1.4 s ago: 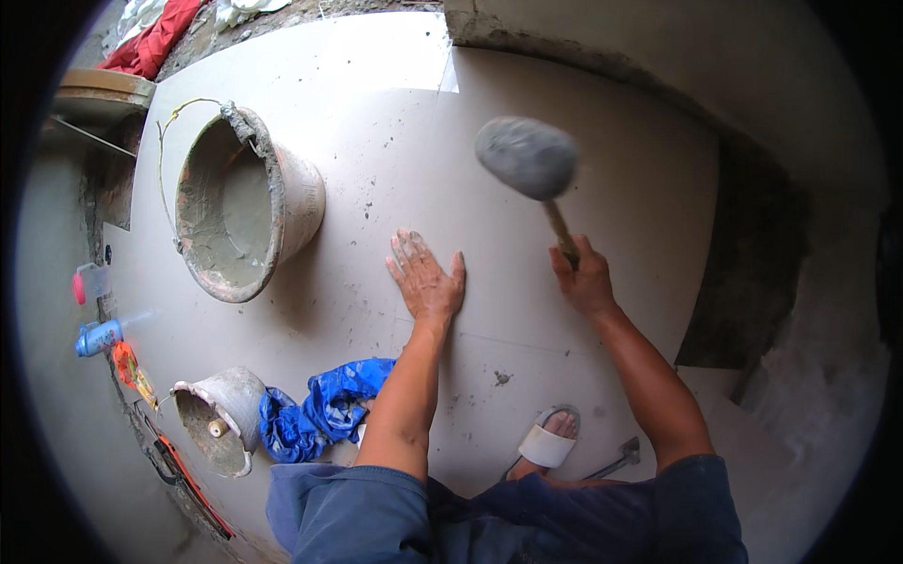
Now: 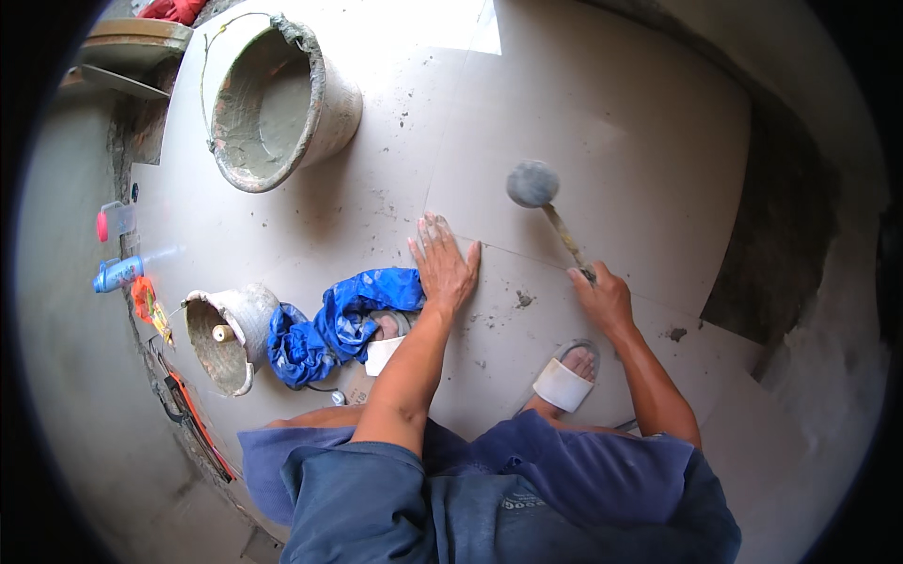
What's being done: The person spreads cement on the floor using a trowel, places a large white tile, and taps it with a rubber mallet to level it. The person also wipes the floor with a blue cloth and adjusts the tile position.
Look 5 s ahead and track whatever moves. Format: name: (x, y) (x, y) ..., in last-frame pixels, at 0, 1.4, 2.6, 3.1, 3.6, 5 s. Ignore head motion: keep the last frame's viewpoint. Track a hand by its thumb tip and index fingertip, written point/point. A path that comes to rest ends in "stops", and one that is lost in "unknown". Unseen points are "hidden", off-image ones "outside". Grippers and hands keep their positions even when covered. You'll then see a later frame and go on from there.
rubber mallet with wooden handle: (547, 210) (599, 187) (685, 161) (717, 93) (741, 105) (696, 290)
left hand: (474, 242)/(434, 217) (496, 168)/(452, 138) (613, 208)/(628, 137) (626, 194)/(638, 123) unknown
right hand: (571, 276)/(588, 277) (596, 256)/(607, 250) (671, 235)/(671, 248) (699, 152)/(699, 167) (716, 162)/(713, 182) (670, 321)/(669, 331)

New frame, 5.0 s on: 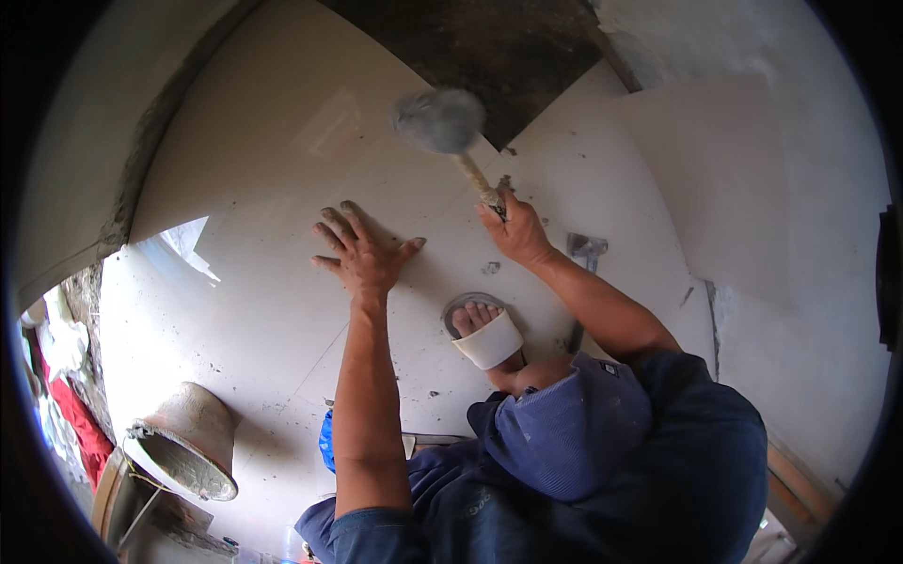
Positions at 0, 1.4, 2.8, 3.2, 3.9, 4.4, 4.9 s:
rubber mallet with wooden handle: (457, 149) (431, 172) (244, 104) (235, 64) (372, 144) (350, 173) (292, 208)
left hand: (417, 246)/(341, 207) (420, 241)/(347, 205) (338, 223)/(268, 198) (335, 222)/(268, 195) (332, 244)/(270, 198) unknown
right hand: (473, 205)/(491, 203) (465, 217)/(482, 214) (293, 136)/(314, 127) (278, 127)/(304, 123) (416, 209)/(436, 206) (378, 237)/(395, 226) (325, 257)/(346, 240)

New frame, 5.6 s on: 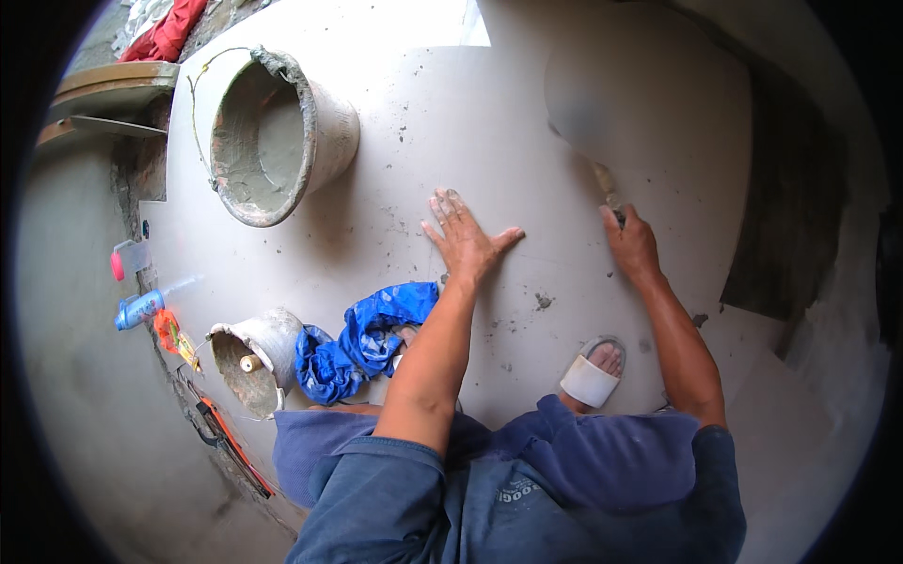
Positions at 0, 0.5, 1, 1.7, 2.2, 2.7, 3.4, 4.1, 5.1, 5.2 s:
rubber mallet with wooden handle: (590, 149) (575, 219) (597, 215) (535, 212) (627, 219) (650, 237) (662, 225) (732, 260) (730, 283) (731, 277)
left hand: (518, 237)/(447, 198) (518, 234)/(448, 198) (518, 272)/(476, 244) (496, 241)/(441, 217) (496, 252)/(457, 225) (539, 195)/(506, 149) (587, 226)/(577, 150) (639, 332)/(649, 298) (664, 229)/(673, 167) (657, 215)/(662, 149)
right hand: (603, 205)/(617, 212) (595, 266)/(611, 272) (605, 280)/(615, 287) (567, 265)/(586, 265) (623, 284)/(630, 288) (640, 297)/(645, 304) (653, 280)/(661, 289) (697, 309)/(692, 320) (701, 324)/(695, 334) (703, 321)/(697, 330)

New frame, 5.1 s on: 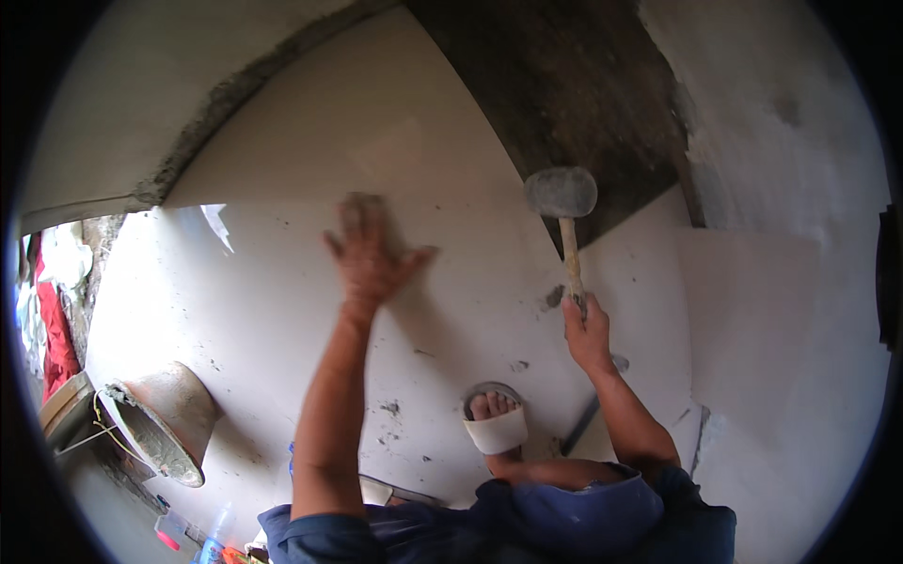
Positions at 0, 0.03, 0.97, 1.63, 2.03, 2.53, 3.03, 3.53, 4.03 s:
rubber mallet with wooden handle: (566, 223) (559, 220) (350, 74) (343, 52) (295, 98) (389, 110) (262, 102) (345, 130) (480, 195)
left hand: (441, 253)/(398, 192) (422, 249)/(373, 189) (379, 243)/(321, 184) (382, 247)/(323, 187) (385, 242)/(325, 182) (235, 217)/(189, 240) unknown
right hand: (562, 295)/(569, 303) (558, 293)/(565, 300) (383, 125)/(412, 135) (374, 135)/(401, 144) (337, 154)/(369, 156) (423, 168)/(448, 176) (300, 166)/(330, 165) (393, 199)/(422, 204) (470, 276)/(490, 277)

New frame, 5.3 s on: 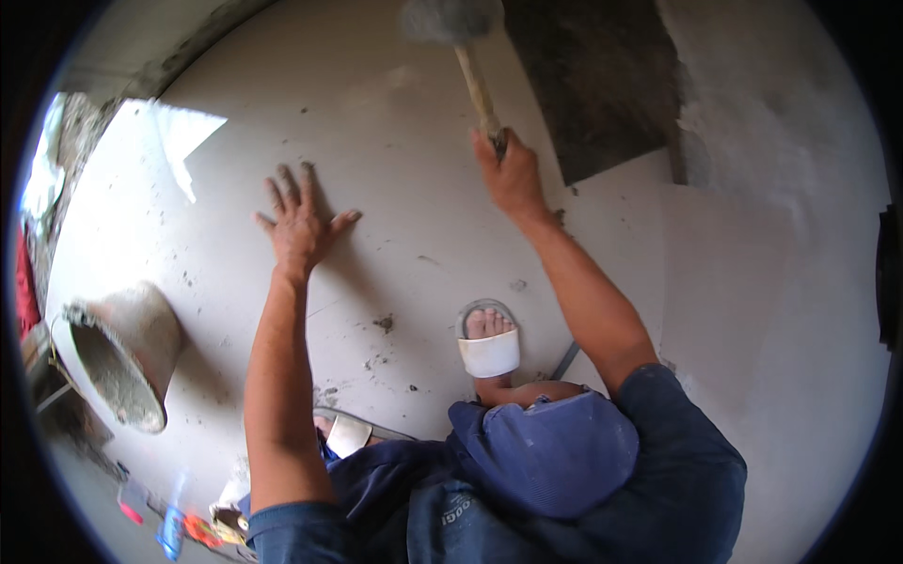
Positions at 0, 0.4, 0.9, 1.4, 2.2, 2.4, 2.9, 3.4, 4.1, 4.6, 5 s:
rubber mallet with wooden handle: (464, 54) (503, 110) (526, 40) (506, 55) (383, 220) (386, 228) stops
cement trowel with wooden handle: (247, 524) (247, 524) (247, 524) (247, 524) (247, 524) (247, 524) (247, 524) (253, 513) (207, 531) (622, 98) outside
right hand: (471, 143)/(485, 158) (504, 190)/(515, 207) (516, 152)/(519, 154) (504, 145)/(516, 162) (424, 263)/(438, 248) (473, 265)/(479, 261) (339, 348)/(335, 328) (259, 504)/(253, 499) (267, 514)/(237, 499) (612, 140)/(625, 129) (506, 7)/(518, 8)

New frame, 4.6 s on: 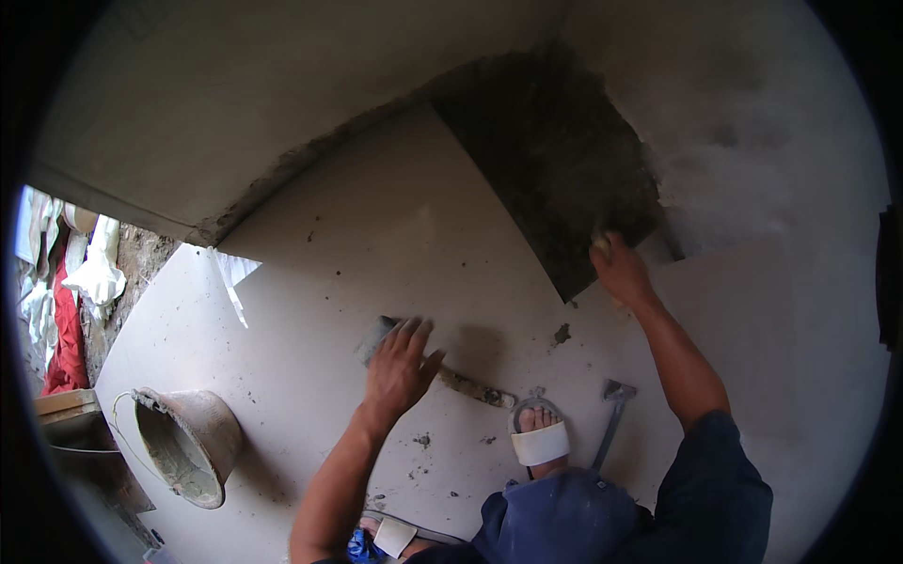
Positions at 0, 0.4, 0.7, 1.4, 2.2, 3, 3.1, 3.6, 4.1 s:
cement trowel with wooden handle: (590, 209) (474, 125) (471, 132) (551, 194) (541, 241) (568, 204) (559, 223) (539, 167) (541, 140)
left hand: (436, 358)/(422, 324) (493, 313)/(452, 268) (492, 314)/(451, 268) (487, 314)/(446, 267) stops
right hand: (589, 251)/(602, 235) (481, 153)/(494, 147) (483, 166)/(496, 156) (573, 241)/(579, 222) (566, 284)/(572, 263) (601, 238)/(611, 228) (598, 247)/(608, 237) (585, 200)/(594, 190) (555, 162)/(566, 159)

